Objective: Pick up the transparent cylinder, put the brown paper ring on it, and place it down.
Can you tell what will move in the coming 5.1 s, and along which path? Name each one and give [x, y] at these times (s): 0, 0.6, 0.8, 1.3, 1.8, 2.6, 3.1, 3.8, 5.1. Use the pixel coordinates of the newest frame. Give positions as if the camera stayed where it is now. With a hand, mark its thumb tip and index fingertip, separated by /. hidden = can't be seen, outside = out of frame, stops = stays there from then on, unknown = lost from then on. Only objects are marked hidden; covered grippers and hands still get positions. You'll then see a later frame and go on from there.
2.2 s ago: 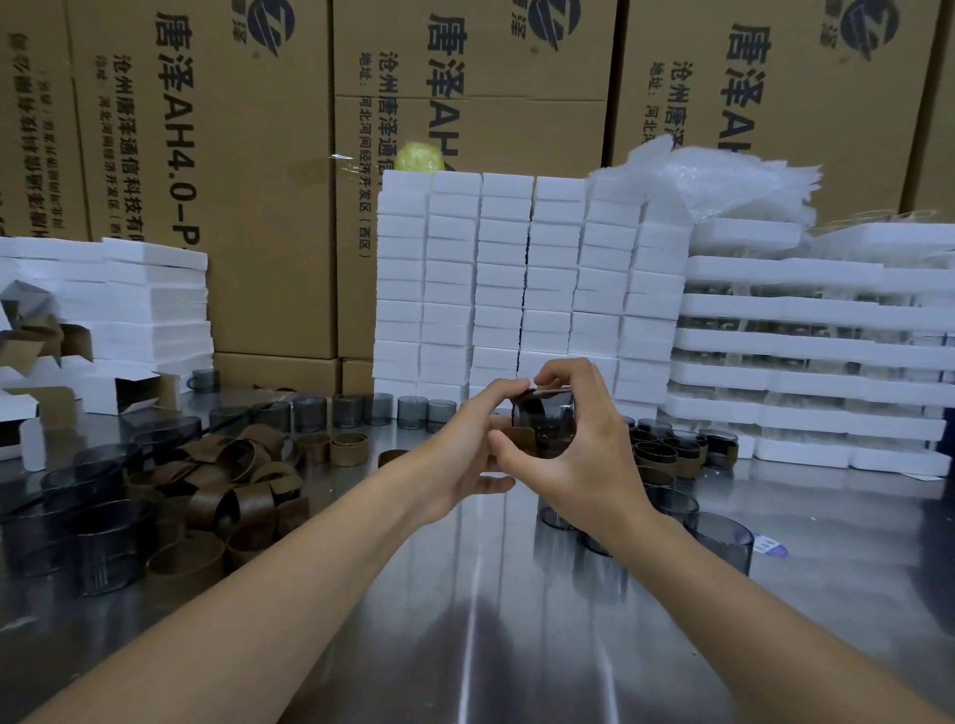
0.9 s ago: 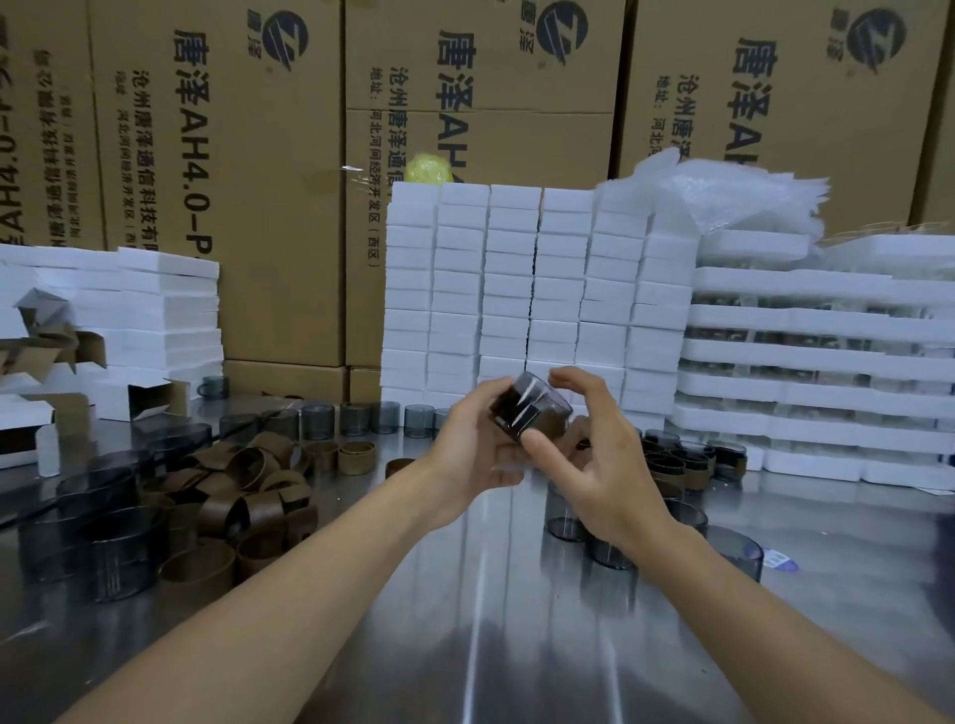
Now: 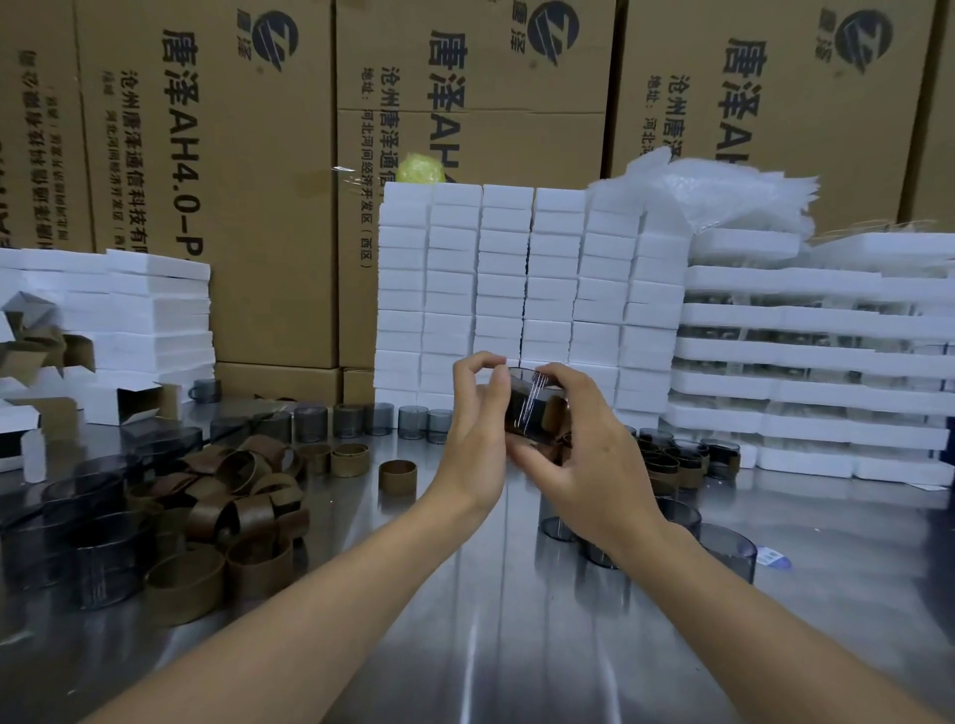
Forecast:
smoky transparent cylinder: [534, 408] [521, 415] [519, 411] [530, 401] [537, 394] [548, 405] [637, 390] [719, 482] hidden
brown paper ring: [551, 413] [520, 415] [519, 411] [531, 404] [539, 394] [549, 405] [642, 402] [713, 495] hidden
left hand: [503, 364]/[513, 363] [485, 369]/[533, 395] [481, 371]/[538, 394] [509, 362]/[534, 361] [511, 357]/[525, 380] [517, 363]/[524, 406] [532, 456]/[531, 448] [520, 537]/[519, 527] [521, 538]/[518, 528]
right hand: [506, 437]/[538, 370] [522, 445]/[537, 359] [523, 450]/[538, 347] [514, 428]/[538, 338] [517, 433]/[537, 347] [527, 419]/[541, 387] [611, 397]/[620, 388] [716, 497]/[708, 483] [660, 462]/[654, 472]

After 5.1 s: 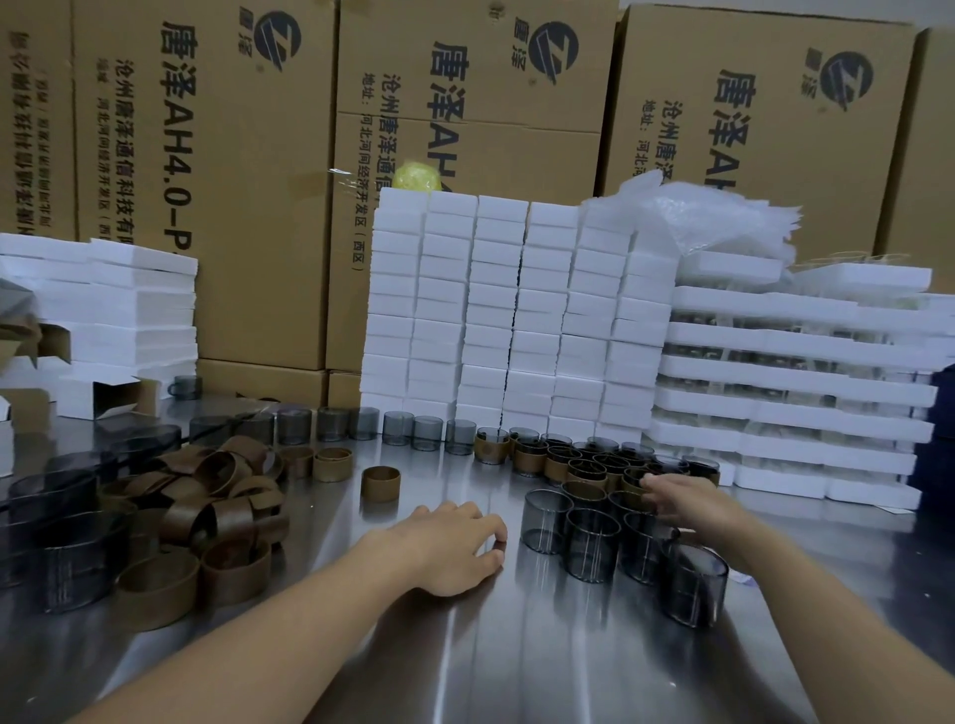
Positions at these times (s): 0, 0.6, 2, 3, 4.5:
smoky transparent cylinder: [545, 521] [519, 512] [452, 407] stops
left hand: [503, 549]/[500, 539] [510, 548]/[493, 510] [484, 423]/[450, 378] [443, 387]/[487, 425] [445, 386]/[490, 422]
right hand: [642, 477]/[636, 487] [497, 524]/[501, 498] [474, 488]/[489, 395] [473, 476]/[481, 389] [483, 474]/[481, 403]

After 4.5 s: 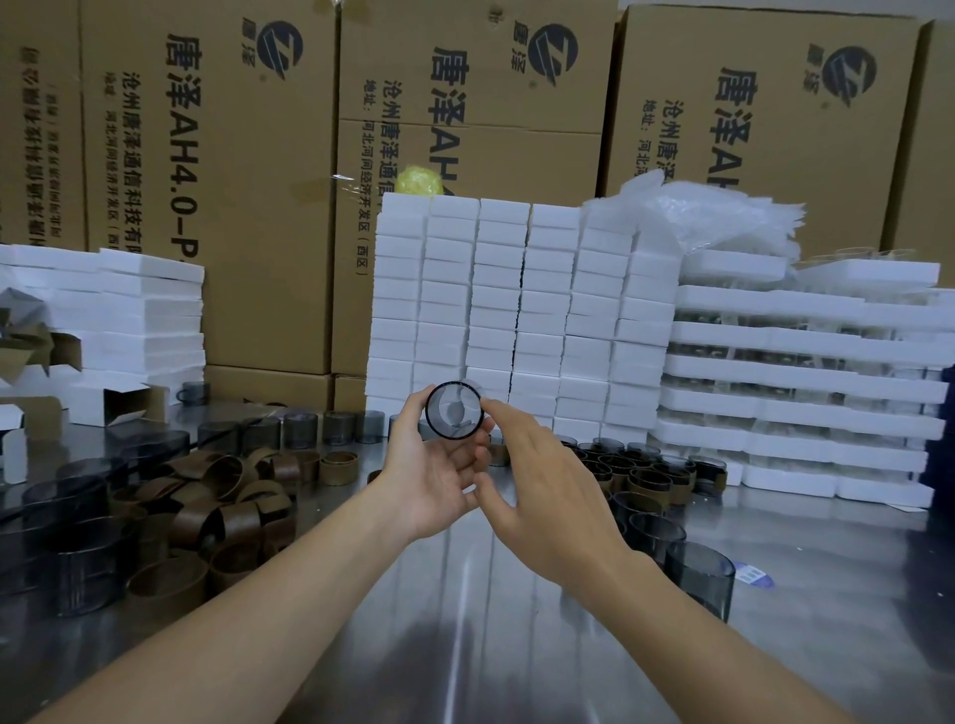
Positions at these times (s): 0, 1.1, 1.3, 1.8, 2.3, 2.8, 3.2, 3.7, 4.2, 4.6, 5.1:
smoky transparent cylinder: [452, 411] [479, 394] [491, 389] [491, 420] [501, 410] [503, 411] [529, 406] [530, 391] [523, 392] [537, 395] [523, 396]
left hand: [448, 389]/[494, 424] [455, 363]/[516, 410] [464, 360]/[529, 407] [517, 395]/[536, 408] [465, 367]/[526, 403] [474, 367]/[525, 396] [536, 402]/[537, 423] [516, 394]/[512, 382] [525, 399]/[539, 395] [528, 399]/[553, 406] [507, 385]/[553, 407]
right hand: [487, 477]/[483, 406] [500, 457]/[509, 389] [510, 453]/[520, 390] [471, 455]/[501, 382] [478, 446]/[470, 386] [479, 419]/[516, 373] [510, 424]/[552, 364] [509, 426]/[560, 357] [515, 445]/[533, 361] [518, 439]/[527, 362] [500, 437]/[544, 351]

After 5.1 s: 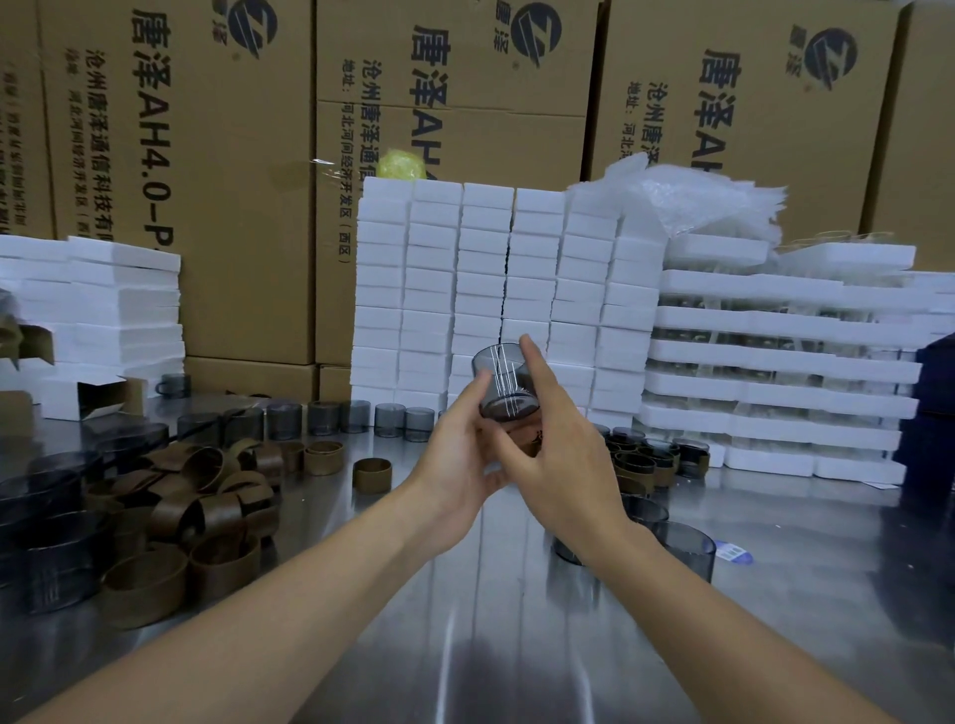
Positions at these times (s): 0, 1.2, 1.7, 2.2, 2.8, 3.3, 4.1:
smoky transparent cylinder: [506, 381] [506, 412] [524, 441] [540, 429] [514, 447] [527, 440] [543, 427]
brown paper ring: [372, 476] [372, 476] [396, 478] [434, 464] [481, 467] [503, 469] [514, 431]
left hand: [490, 370]/[537, 391] [479, 392]/[525, 448] [411, 485]/[395, 472] [459, 491]/[444, 460] [527, 493]/[478, 447] [499, 475]/[500, 443] [502, 411]/[509, 428]
right hand: [483, 422]/[527, 335] [483, 408]/[510, 381] [493, 454]/[530, 431] [510, 421]/[552, 390] [490, 449]/[510, 422] [495, 442]/[530, 411] [490, 439]/[541, 404]

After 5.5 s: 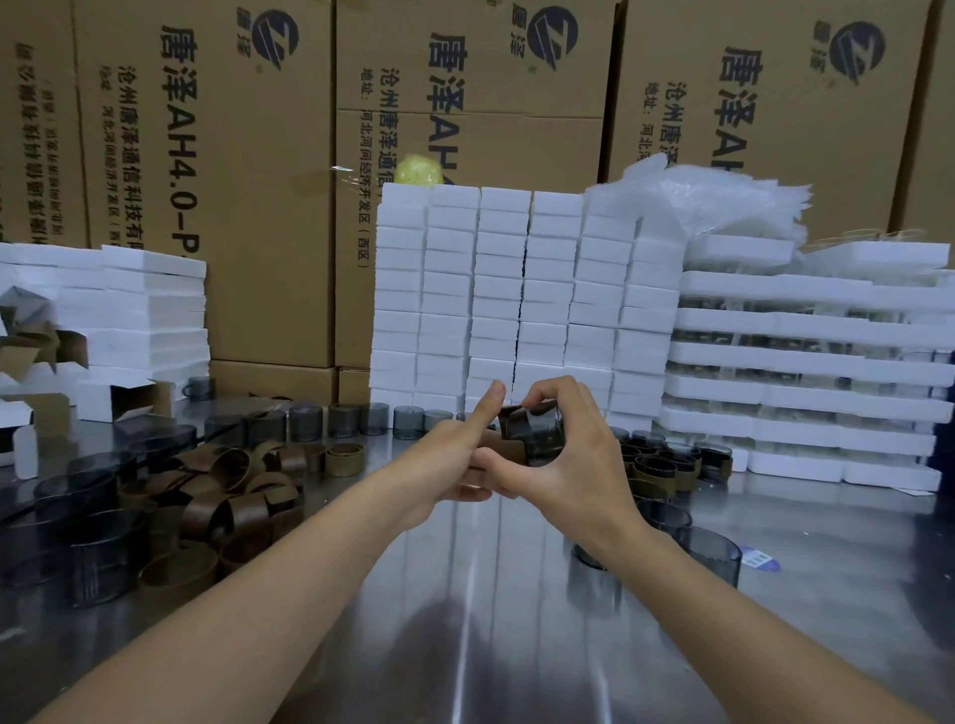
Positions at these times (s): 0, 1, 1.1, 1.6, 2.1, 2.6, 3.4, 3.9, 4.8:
smoky transparent cylinder: [534, 430] [527, 446] [526, 427] [542, 397] [537, 385] [506, 408] [527, 499] [528, 480] [529, 456]
brown paper ring: [506, 448] [533, 467] [540, 447] [567, 400] [559, 381] [506, 406] [526, 502] [527, 484] [528, 461]
left hand: [509, 383]/[528, 455] [531, 396]/[551, 441] [515, 382]/[542, 422] [505, 372]/[535, 375] [503, 365]/[541, 362] [482, 378]/[546, 403] [496, 475]/[511, 499] unknown
right hand: [483, 456]/[526, 407] [505, 465]/[516, 382] [514, 450]/[532, 375] [526, 412]/[548, 371] [521, 422]/[549, 357] [511, 449]/[517, 372] [524, 458]/[546, 490] unknown

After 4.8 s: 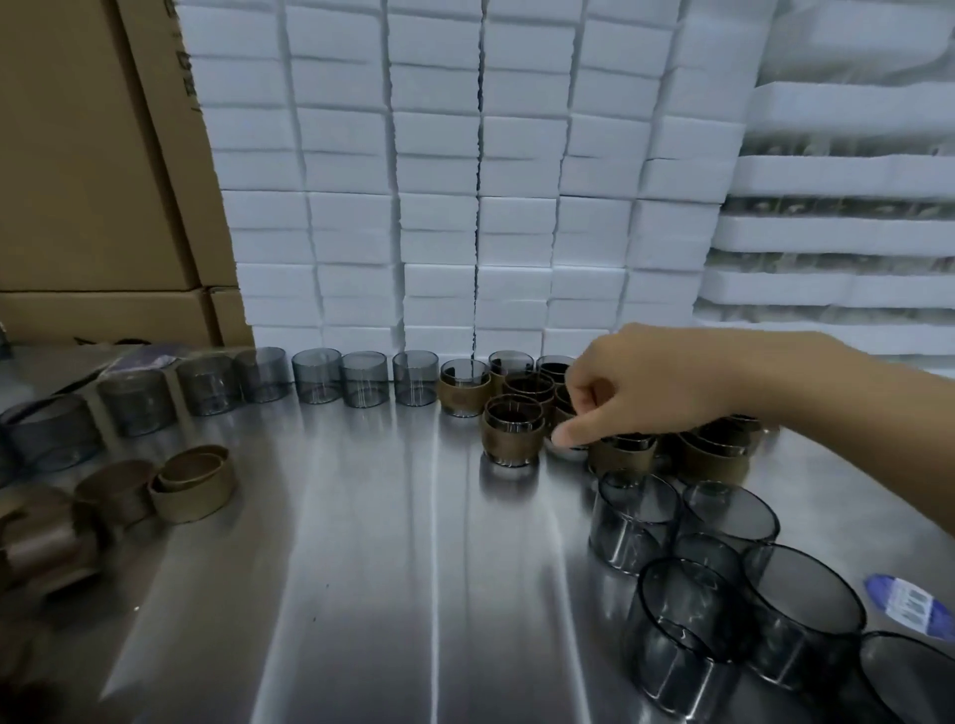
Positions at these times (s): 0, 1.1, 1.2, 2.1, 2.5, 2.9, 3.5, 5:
smoky transparent cylinder: [686, 634] [539, 579] [534, 599] [497, 629] [496, 636] [495, 636] [508, 586] [561, 391]
brown paper ring: [193, 467] [193, 467] [193, 467] [263, 486] [261, 492] [288, 478] [335, 466] outside
light brown paper ring: [194, 493] [194, 493] [194, 493] [251, 530] [241, 554] [252, 558] outside outside

